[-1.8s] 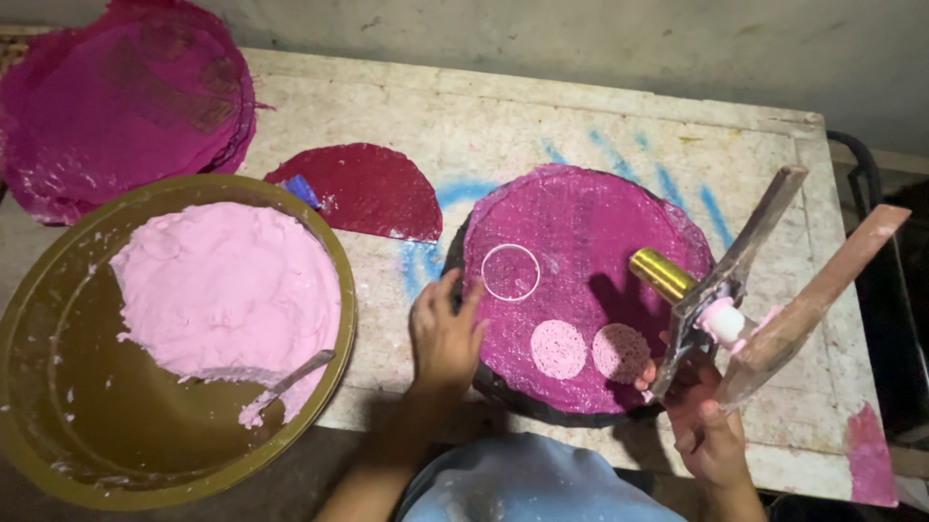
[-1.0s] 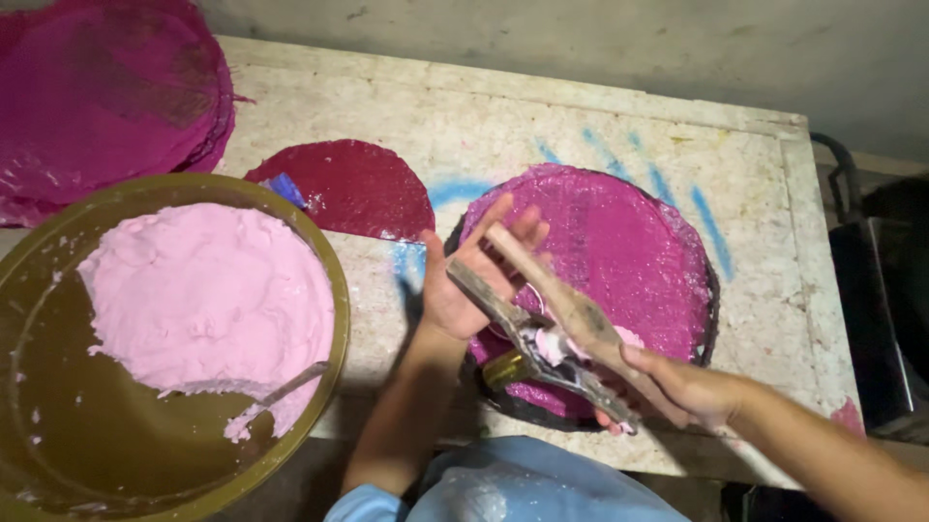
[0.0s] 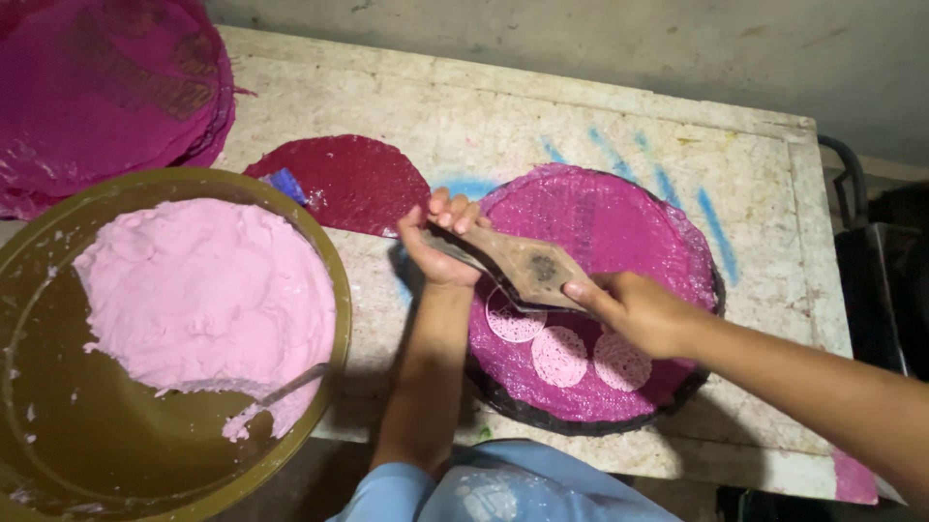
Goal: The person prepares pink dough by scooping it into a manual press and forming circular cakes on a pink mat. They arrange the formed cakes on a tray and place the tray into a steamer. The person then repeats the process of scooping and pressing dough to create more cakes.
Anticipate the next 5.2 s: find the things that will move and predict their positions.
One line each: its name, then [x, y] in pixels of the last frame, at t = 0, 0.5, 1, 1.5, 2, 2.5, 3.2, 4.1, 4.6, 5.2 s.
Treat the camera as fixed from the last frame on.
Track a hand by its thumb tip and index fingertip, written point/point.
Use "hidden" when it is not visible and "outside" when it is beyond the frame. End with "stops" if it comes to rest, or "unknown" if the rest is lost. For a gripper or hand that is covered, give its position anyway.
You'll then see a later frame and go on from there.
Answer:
wooden dough press with brass cylinder: [530, 276] [539, 284] [529, 271] [640, 259] [715, 274] [563, 243] [539, 216] [551, 278] [372, 350] [185, 425]
white plastic ring mold: [515, 315] [515, 315] [515, 315] [523, 315] [534, 251] [520, 273] stops
left hand: [417, 209]/[436, 214] [425, 219]/[446, 224] [407, 200]/[440, 202] [515, 352]/[513, 276] [528, 283]/[523, 211] [470, 159]/[491, 169] [448, 155]/[459, 175] [592, 322]/[600, 305] outside/[498, 490] [205, 447]/[201, 409]
right hand: [570, 286]/[587, 309] [578, 287]/[598, 327] [571, 280]/[580, 304] [706, 313]/[644, 330] [775, 339]/[689, 333] [616, 243]/[617, 293] [581, 215]/[593, 232] [665, 339]/[695, 282] outside/[586, 486] [290, 329]/[269, 308]

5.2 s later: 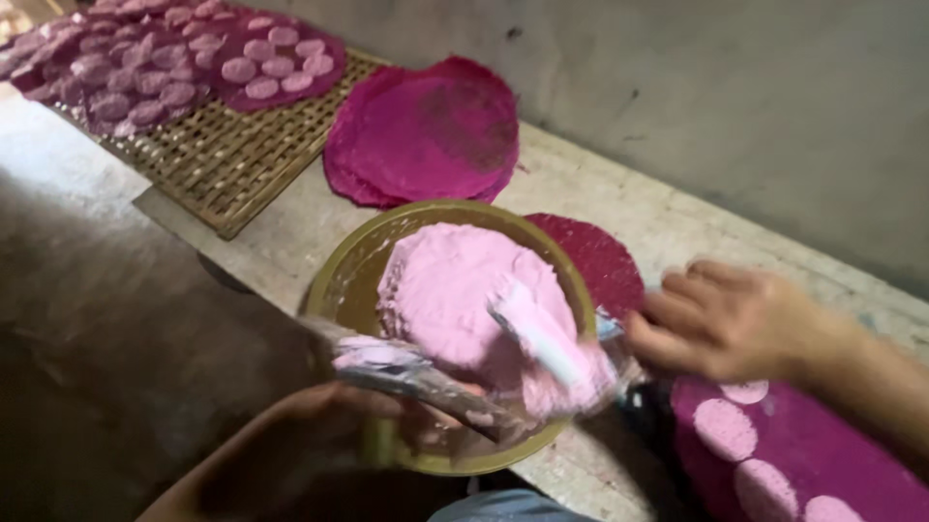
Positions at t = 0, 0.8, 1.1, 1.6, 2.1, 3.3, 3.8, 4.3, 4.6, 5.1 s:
wooden dough press with brass cylinder: [457, 384] [351, 305] [361, 307] [367, 304] [410, 327] [416, 328] [410, 325] [399, 312] [379, 287] [388, 266]
narrow wooden spatula: [503, 393] [528, 381] [558, 409] [529, 417] [519, 351] [515, 331] [521, 342] [455, 317] [502, 312] [466, 344]
left hand: [466, 408]/[470, 378] [383, 330]/[361, 306] [389, 336]/[372, 311] [391, 326]/[387, 307] [420, 342]/[406, 284] [430, 333]/[433, 316] [425, 330]/[427, 296] [421, 320]/[418, 277] [395, 290]/[394, 268] [407, 280]/[375, 226]
right hand: [631, 347]/[629, 326] [590, 370]/[576, 366] [624, 394]/[624, 405] [557, 431]/[548, 418] [558, 354]/[533, 345] [474, 352]/[460, 326] [469, 365]/[461, 333] [488, 336]/[484, 323] [530, 331]/[508, 310] [478, 360]/[465, 323]

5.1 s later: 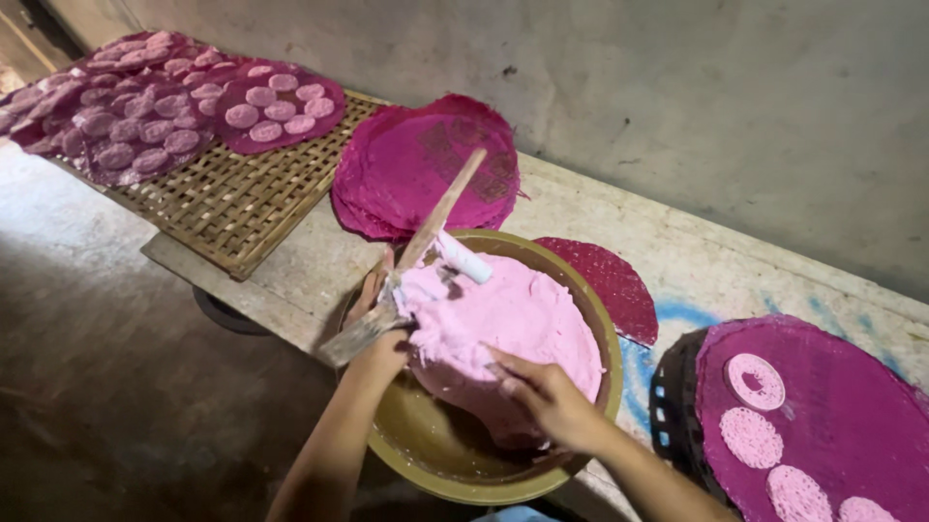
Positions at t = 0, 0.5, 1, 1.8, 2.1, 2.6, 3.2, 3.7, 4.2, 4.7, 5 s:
wooden dough press with brass cylinder: [411, 290] [406, 270] [669, 423] [885, 466] [918, 413] [825, 363] [834, 363] outside outside outside outside
white plastic ring mold: [755, 381] [755, 381] [755, 381] [755, 381] [755, 381] [755, 381] [755, 381] [769, 375] [766, 373] [764, 373] [815, 356]
narrow wooden spatula: [491, 362] [501, 365] [533, 319] stops
left hand: [430, 303]/[396, 252] [414, 294]/[390, 254] [609, 476]/[628, 444] [908, 513]/[905, 486] [803, 291]/[877, 266] [719, 258]/[746, 272] [734, 327]/[741, 323] [761, 374]/[775, 363] [765, 399]/[776, 356] [767, 404]/[757, 337] [810, 390]/[800, 319]
right hand: [506, 377]/[490, 341] [518, 387]/[500, 356] [811, 375]/[761, 288] outside outside/[913, 471] [881, 384]/[881, 447] [907, 391]/[874, 438] outside outside outside outside

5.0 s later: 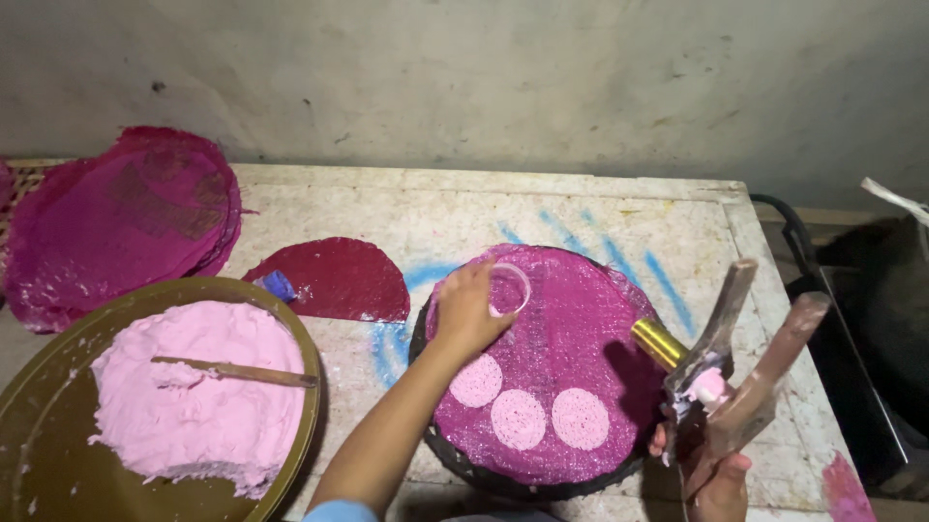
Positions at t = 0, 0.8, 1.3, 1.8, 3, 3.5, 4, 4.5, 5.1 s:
wooden dough press with brass cylinder: [708, 386] [711, 367] [699, 358] [545, 353] [447, 332] [465, 338] [446, 332] [634, 334] [781, 436]
white plastic ring mold: [504, 289] [466, 326] [454, 357] [448, 367] [448, 367] [448, 367] [448, 367] [462, 368] [529, 355]
round black tray lined with pink mat: [541, 370] [543, 363] [517, 355] stops
left hand: [511, 319]/[487, 259] [433, 401]/[422, 378] [449, 392]/[450, 376] [426, 340]/[432, 301] [344, 287]/[362, 299] [362, 294]/[378, 302] [339, 280]/[366, 285] [461, 403]/[464, 330] [518, 383]/[538, 317]
right hand: [750, 466]/[701, 391] [697, 430]/[685, 404] [686, 420]/[677, 388] [597, 387]/[566, 402] [478, 338]/[505, 345] [493, 338]/[519, 361] [491, 337]/[507, 353] [672, 385]/[621, 382] [812, 503]/[729, 475]

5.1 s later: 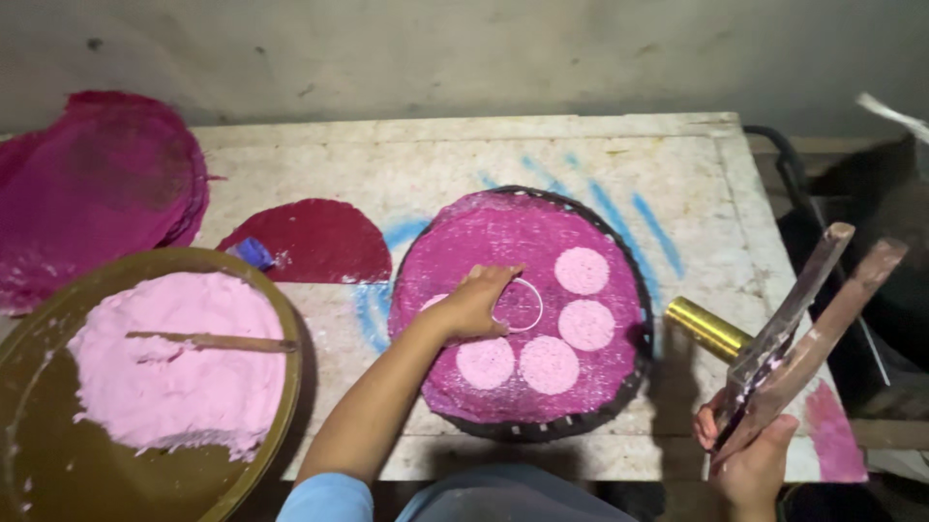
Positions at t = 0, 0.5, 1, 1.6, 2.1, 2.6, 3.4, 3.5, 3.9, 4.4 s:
wooden dough press with brass cylinder: [769, 365] [527, 462] [301, 453] [94, 445] outside [129, 444] [53, 472] outside [56, 487] outside
white plastic ring mold: [515, 304] [502, 319] stops
narrow wooden spatula: [213, 341] [213, 341] [213, 341] [213, 341] [191, 383] [81, 484] [70, 471] [44, 453] [100, 462] [92, 473]
left hand: [505, 334]/[523, 266] [561, 451]/[589, 397] [386, 500]/[396, 463] [122, 478]/[145, 465] [12, 450]/outside [138, 469]/[140, 434] [70, 471]/[55, 438] [24, 491]/outside [80, 473]/[55, 436] outside
right hand: [799, 426]/[718, 407] [635, 519]/[636, 446] outside/[500, 511] [147, 346]/[83, 305] [223, 360]/[223, 371] [148, 483]/[97, 466] [146, 460]/[112, 439] [134, 444]/[85, 420] [67, 498]/[59, 486] [123, 475]/[97, 453]

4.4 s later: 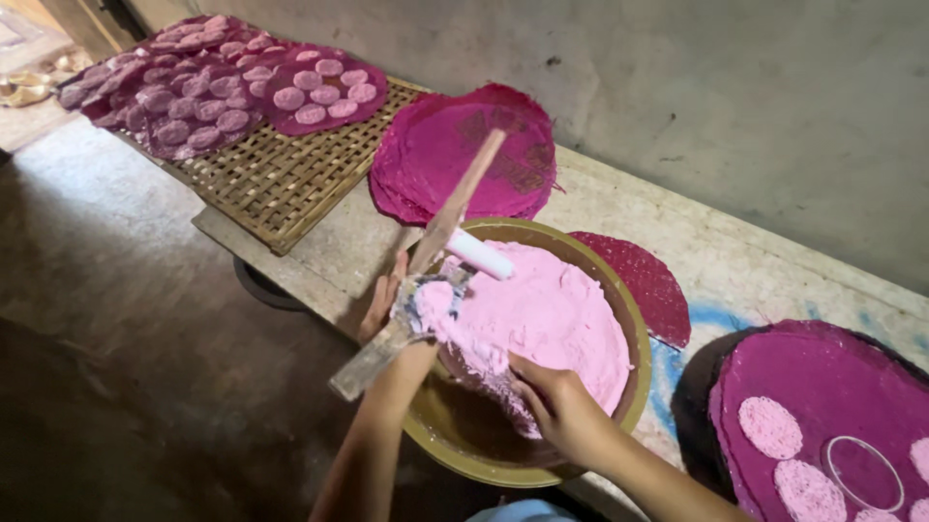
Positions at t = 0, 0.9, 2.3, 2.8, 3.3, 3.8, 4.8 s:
wooden dough press with brass cylinder: [428, 297] [612, 365] outside outside outside [911, 449] outside
narrow wooden spatula: [501, 365] hidden [572, 308] stops
left hand: [444, 292]/[412, 255] [576, 424]/[598, 420] [915, 375]/outside [789, 321]/[812, 328] [808, 327]/[832, 336] [798, 332]/[815, 335] [849, 457]/[859, 398]
right hand: [514, 381]/[501, 351] [757, 357]/[725, 271] outside outside outside outside outside

